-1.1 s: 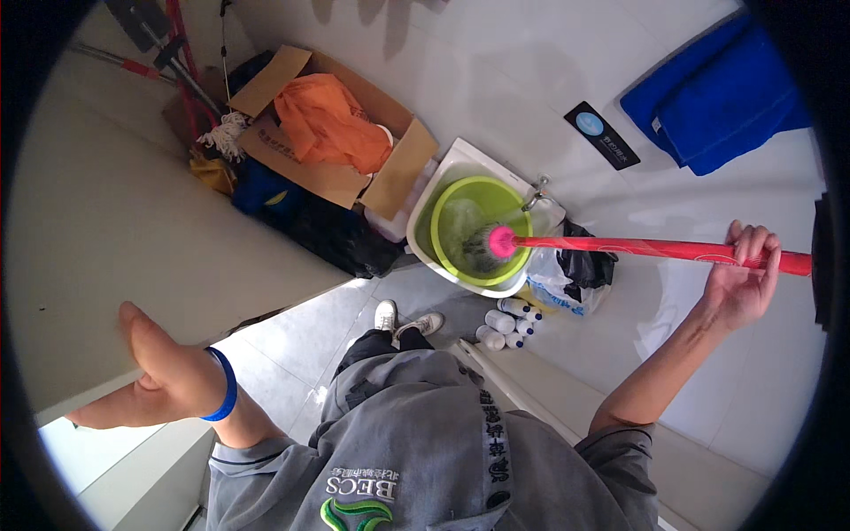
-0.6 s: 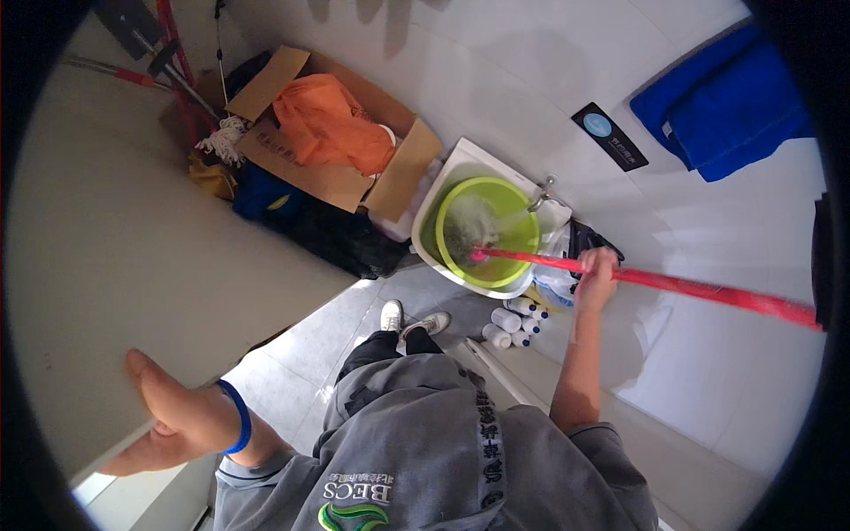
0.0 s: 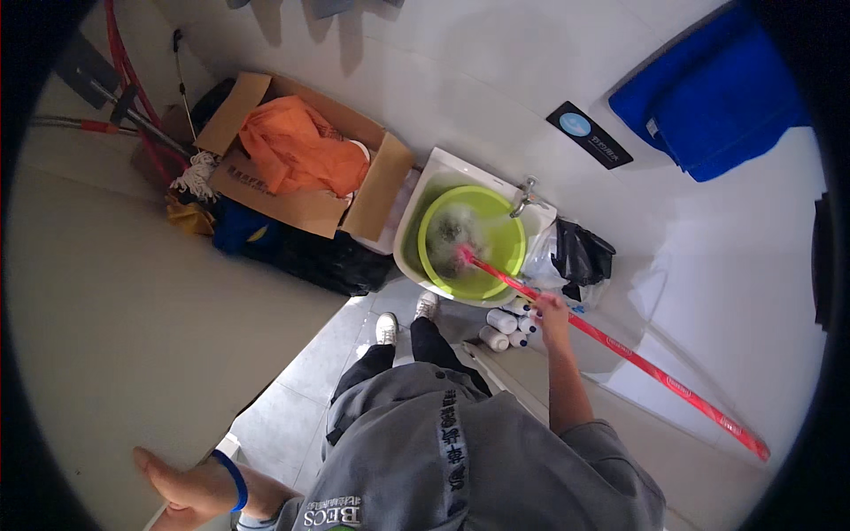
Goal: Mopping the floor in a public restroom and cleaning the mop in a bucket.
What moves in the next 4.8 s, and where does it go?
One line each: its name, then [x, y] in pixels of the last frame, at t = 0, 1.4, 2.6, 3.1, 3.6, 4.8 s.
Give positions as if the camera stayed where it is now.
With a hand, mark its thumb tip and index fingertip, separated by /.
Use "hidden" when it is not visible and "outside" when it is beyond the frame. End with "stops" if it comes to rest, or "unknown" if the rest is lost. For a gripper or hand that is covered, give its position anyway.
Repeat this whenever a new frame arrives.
red-handled mop with gray strings: [584, 327] [608, 278] [602, 246] [615, 240] [597, 263] [585, 235]
right hand: [540, 299]/[542, 296] [579, 255]/[575, 273] [556, 230]/[557, 246] [714, 209]/[701, 230] [536, 237]/[533, 252] [520, 230]/[526, 242]

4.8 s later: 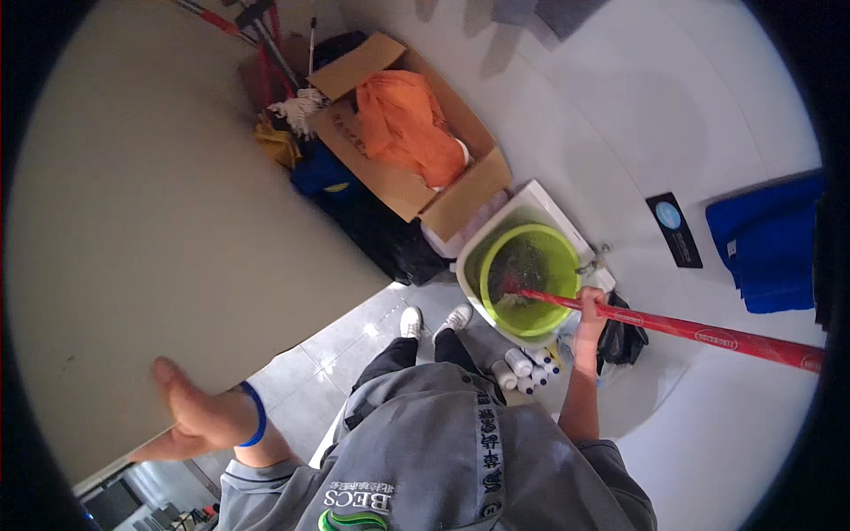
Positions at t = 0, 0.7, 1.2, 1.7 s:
red-handled mop with gray strings: [637, 319] [671, 334] [685, 341] [669, 369]
left hand: [155, 366]/[104, 392] [166, 351]/[107, 367] [157, 352]/[106, 355] [159, 344]/[116, 341]
right hand: [585, 290]/[585, 304] [796, 332]/[776, 374] unknown

